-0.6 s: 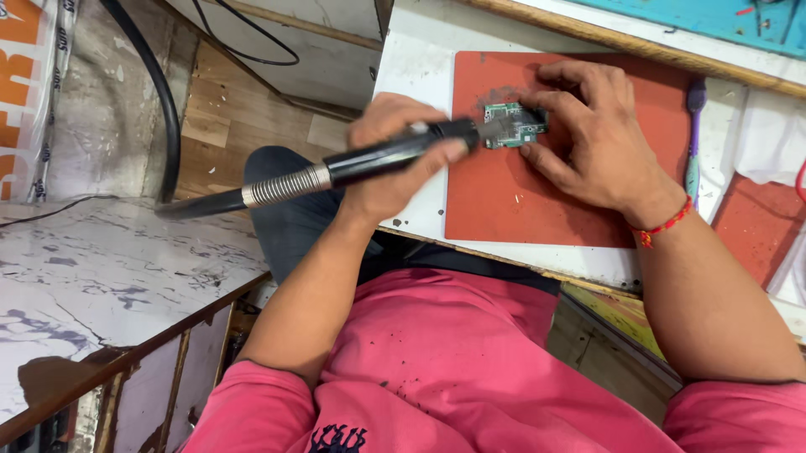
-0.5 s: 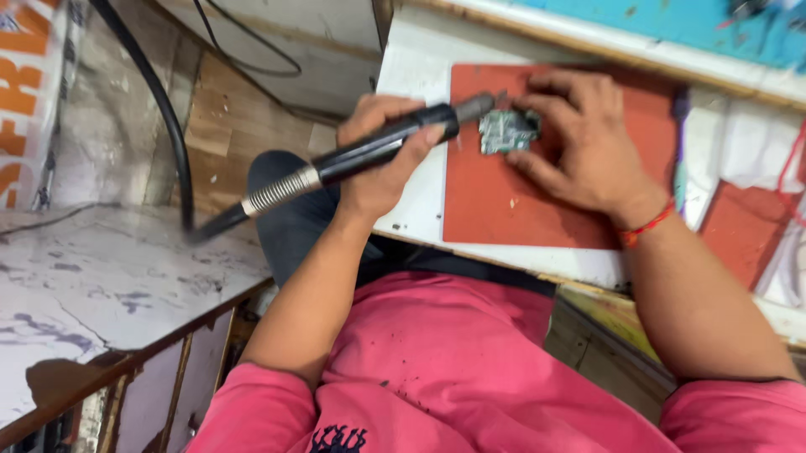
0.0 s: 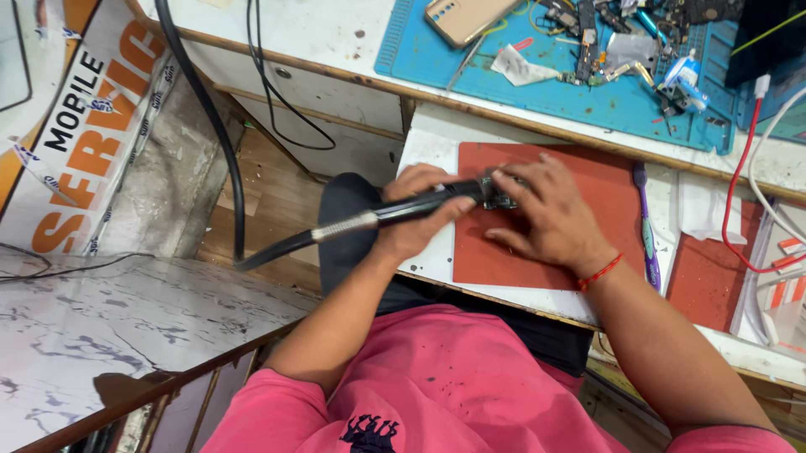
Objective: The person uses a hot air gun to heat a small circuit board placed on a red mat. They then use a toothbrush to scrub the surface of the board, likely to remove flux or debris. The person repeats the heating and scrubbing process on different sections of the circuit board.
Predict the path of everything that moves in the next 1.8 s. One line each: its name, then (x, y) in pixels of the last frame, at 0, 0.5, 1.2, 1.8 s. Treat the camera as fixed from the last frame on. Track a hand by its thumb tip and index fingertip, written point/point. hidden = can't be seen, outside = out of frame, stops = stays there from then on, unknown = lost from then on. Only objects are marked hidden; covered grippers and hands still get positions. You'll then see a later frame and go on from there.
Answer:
black hot air gun with hose: (426, 204) (438, 202) outside (245, 26)
left hand: (471, 208)/(459, 186) (396, 212)/(407, 195) outside (361, 45)/(367, 49)
right hand: (488, 231)/(496, 174) (492, 211)/(497, 169) (513, 208)/(529, 170) (510, 197)/(521, 165)

